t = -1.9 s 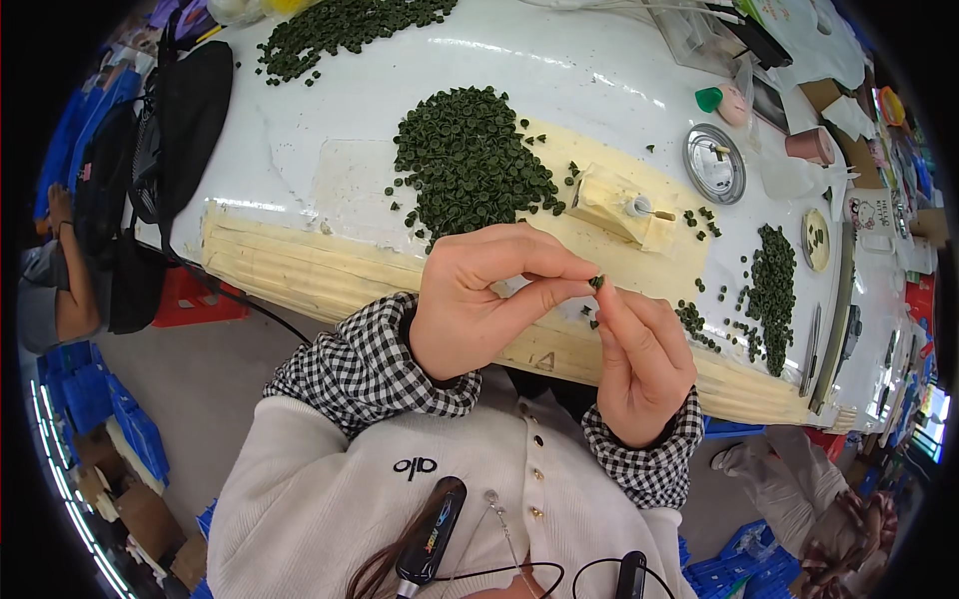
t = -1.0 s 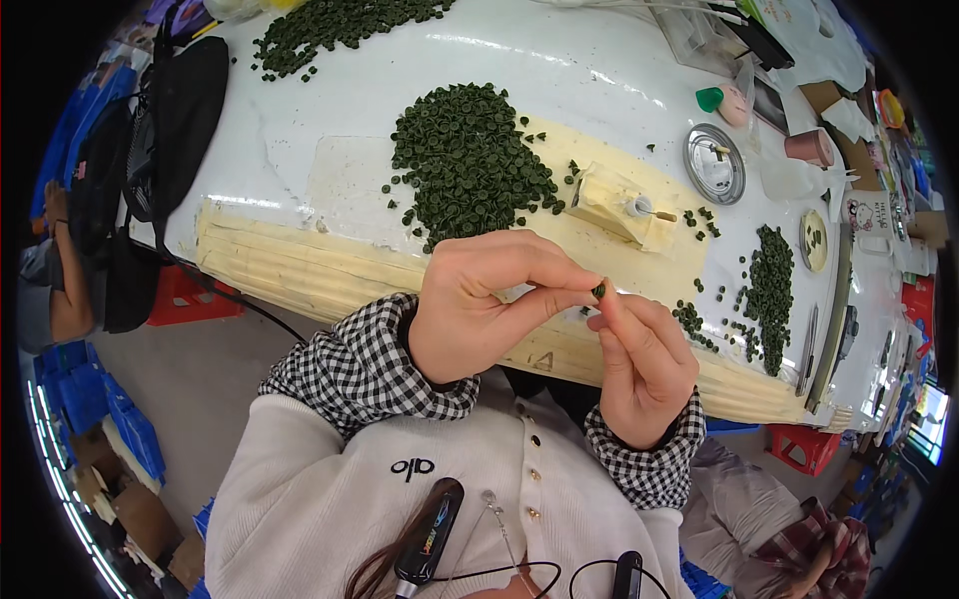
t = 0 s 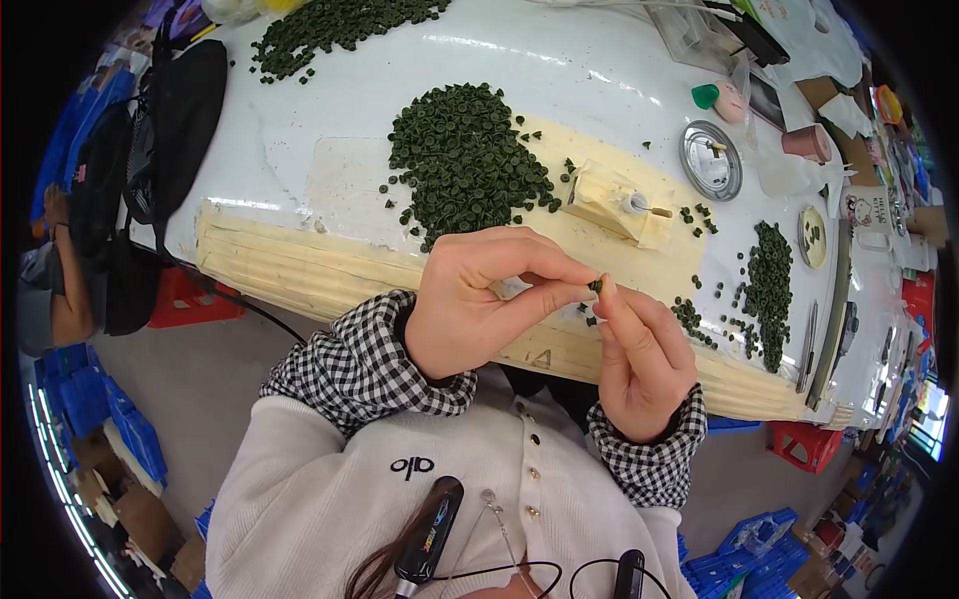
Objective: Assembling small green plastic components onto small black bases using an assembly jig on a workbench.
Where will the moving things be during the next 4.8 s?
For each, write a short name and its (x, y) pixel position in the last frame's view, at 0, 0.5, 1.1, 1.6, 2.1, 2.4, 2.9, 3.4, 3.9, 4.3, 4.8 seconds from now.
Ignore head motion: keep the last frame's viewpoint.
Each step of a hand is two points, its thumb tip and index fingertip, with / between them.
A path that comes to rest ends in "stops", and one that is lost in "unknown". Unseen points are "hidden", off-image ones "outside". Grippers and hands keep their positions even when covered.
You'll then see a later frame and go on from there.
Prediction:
small green plastic cone: (595, 285) (566, 282) (565, 282) (565, 282) (565, 282) (565, 282) (565, 282) (565, 282) (565, 282) hidden hidden
small dark round base: hidden hidden hidden hidden hidden (638, 314) (625, 306) (624, 307) (624, 309) (623, 310) (602, 295)
left hand: (568, 295)/(582, 276) (546, 290)/(555, 279) (518, 254)/(520, 244) (518, 253)/(521, 244) (518, 255)/(522, 246) (520, 255)/(522, 245) (522, 254)/(524, 243) (511, 219)/(531, 199) (518, 221)/(525, 208) (569, 303)/(583, 286) (559, 307)/(583, 287)
right hand: (602, 320)/(608, 280) (668, 316)/(677, 308) (754, 326)/(763, 305) (722, 297)/(730, 268) (754, 337)/(768, 317) (698, 322)/(703, 296) (648, 321)/(650, 297) (630, 321)/(637, 306) (631, 322)/(644, 316) (617, 318)/(629, 310) (599, 302)/(612, 297)

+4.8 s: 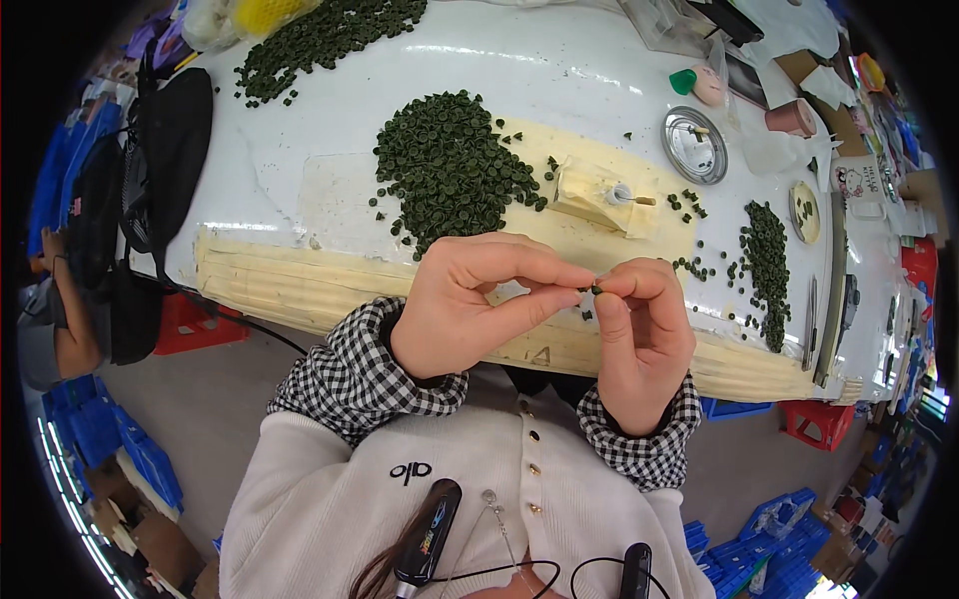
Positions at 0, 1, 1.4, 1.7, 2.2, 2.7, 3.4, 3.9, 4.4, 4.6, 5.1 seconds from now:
needle applicator with tan handle: (641, 201) (641, 201) (641, 201) (641, 201) (641, 201) (641, 201) (641, 201) (641, 201) (641, 201) (639, 199) (630, 257)
small green plastic cone: (581, 289) (586, 286) (578, 281) (576, 284) (576, 282) (581, 276) (579, 277) (579, 281) (575, 264) stops
left hand: (554, 303)/(576, 282) (553, 305)/(567, 293) (550, 300)/(559, 282) (548, 301)/(559, 286) (558, 292)/(564, 266) (552, 292)/(567, 270) (551, 289)/(564, 271) (549, 292)/(566, 273) (549, 279)/(560, 255) stops
right hand: (593, 296)/(606, 289) (586, 294)/(596, 288) (588, 310)/(585, 285) (581, 320)/(581, 293) (581, 319)/(583, 279) (584, 317)/(588, 274) (583, 317)/(585, 278) (591, 317)/(582, 280) (652, 217)/(664, 189) (646, 212)/(654, 191) (633, 257)/(629, 240)

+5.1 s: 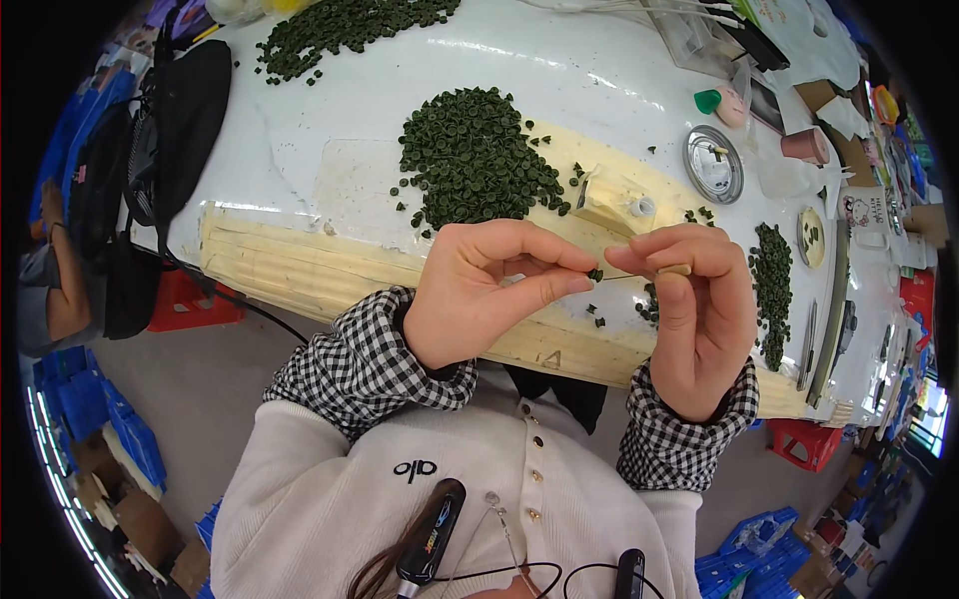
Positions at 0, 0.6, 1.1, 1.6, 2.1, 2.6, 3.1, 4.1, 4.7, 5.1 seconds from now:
needle applicator with tan handle: (659, 271) (648, 272) (673, 206) (661, 201) stops
small green plastic cone: (595, 276) (595, 275) (594, 272) (590, 265) (588, 259) (587, 267) (574, 285) (562, 287) hidden hidden
left hand: (574, 285)/(586, 264) (570, 286)/(583, 264) (570, 285)/(583, 262) (570, 280)/(582, 256) (568, 275)/(577, 251) (557, 278)/(578, 262) (546, 284)/(565, 270) (514, 233)/(517, 222) (579, 311)/(588, 288) (581, 304)/(596, 281)
right hand: (657, 270)/(654, 253) (644, 268)/(646, 258) (679, 213)/(682, 203) (674, 214)/(688, 207) (618, 294)/(615, 258) (595, 309)/(594, 262) (669, 304)/(678, 295) (644, 318)/(655, 312) (617, 318)/(627, 301) (604, 309)/(616, 291)

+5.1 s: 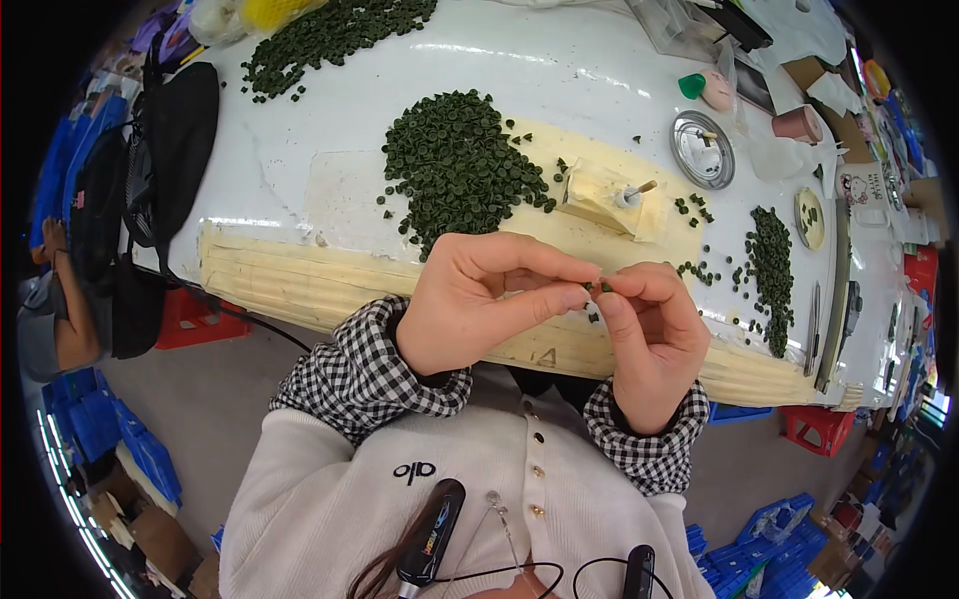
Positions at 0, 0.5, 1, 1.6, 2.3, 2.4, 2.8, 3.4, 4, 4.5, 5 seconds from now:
needle applicator with tan handle: (644, 189) (644, 189) (644, 189) (644, 189) (644, 189) (644, 189) (644, 189) (628, 184) (630, 265) (689, 213) (646, 189)
small green plastic cone: (586, 286) (592, 281) (589, 280) (586, 276) (587, 284) (588, 282) (586, 276) (585, 271) (586, 274) (587, 273) (583, 265)
left hand: (570, 300)/(584, 276) (569, 297)/(579, 274) (561, 294)/(580, 270) (555, 289)/(570, 269) (552, 289)/(575, 275) (551, 290)/(574, 273) (551, 287)/(572, 270) (554, 283)/(575, 266) (554, 284)/(572, 266) stops
right hand: (596, 304)/(607, 285) (594, 307)/(600, 279) (597, 319)/(596, 281) (594, 322)/(593, 279) (600, 321)/(589, 287) (597, 320)/(591, 284) (675, 199)/(685, 174) (646, 189)/(659, 176) (638, 253)/(635, 244) (697, 205)/(692, 203) (653, 267)/(658, 228)

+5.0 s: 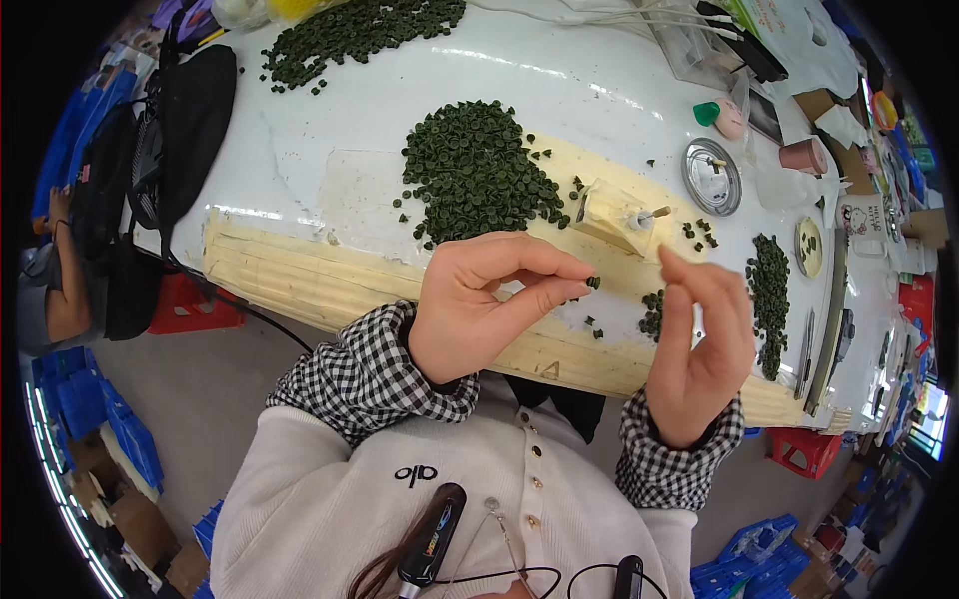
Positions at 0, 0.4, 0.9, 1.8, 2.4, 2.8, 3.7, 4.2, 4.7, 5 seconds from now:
small green plastic cone: (592, 282) (590, 282) (588, 289) (575, 283) (553, 284) (553, 284) hidden hidden hidden hidden
small green plastic cone: hidden hidden hidden hidden hidden hidden (600, 310) (600, 314) (604, 312) (598, 288)
small dark round base: hidden hidden hidden hidden hidden hidden (635, 320) (616, 314) hidden hidden
left hand: (561, 294)/(579, 275) (559, 293)/(581, 274) (554, 298)/(577, 281) (549, 286)/(570, 271) (496, 286)/(500, 272) (501, 274)/(507, 264) (579, 324)/(590, 299) (581, 329)/(596, 303) (581, 322)/(593, 304) (577, 300)/(591, 275)
right hand: (657, 287)/(665, 250) (594, 331)/(597, 282) (599, 329)/(593, 290) (664, 315)/(674, 302) (647, 311)/(659, 308) (645, 328)/(657, 314) (633, 333)/(637, 307) (613, 323)/(614, 302) (601, 322)/(612, 301) (586, 324)/(605, 279)

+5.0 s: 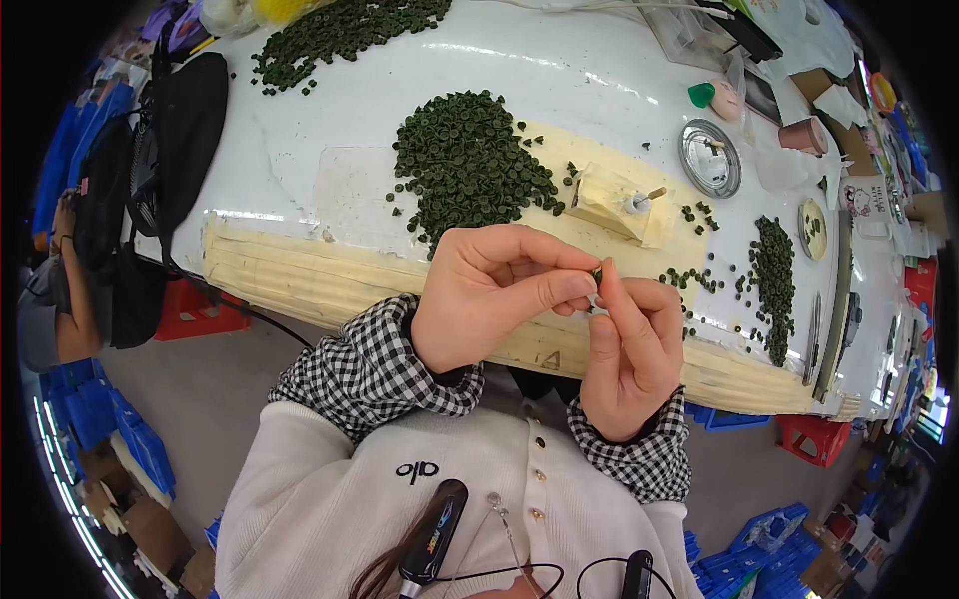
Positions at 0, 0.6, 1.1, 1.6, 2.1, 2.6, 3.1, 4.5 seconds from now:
needle applicator with tan handle: (653, 195) (653, 195) (653, 195) (653, 195) (653, 195) (650, 195) (648, 270) (653, 210)
right hand: (586, 313)/(603, 266) (598, 314)/(608, 266) (592, 318)/(601, 273) (603, 322)/(599, 283) (628, 301)/(632, 261) (664, 201)/(668, 187) (671, 263)/(663, 252) (648, 282)/(651, 248)

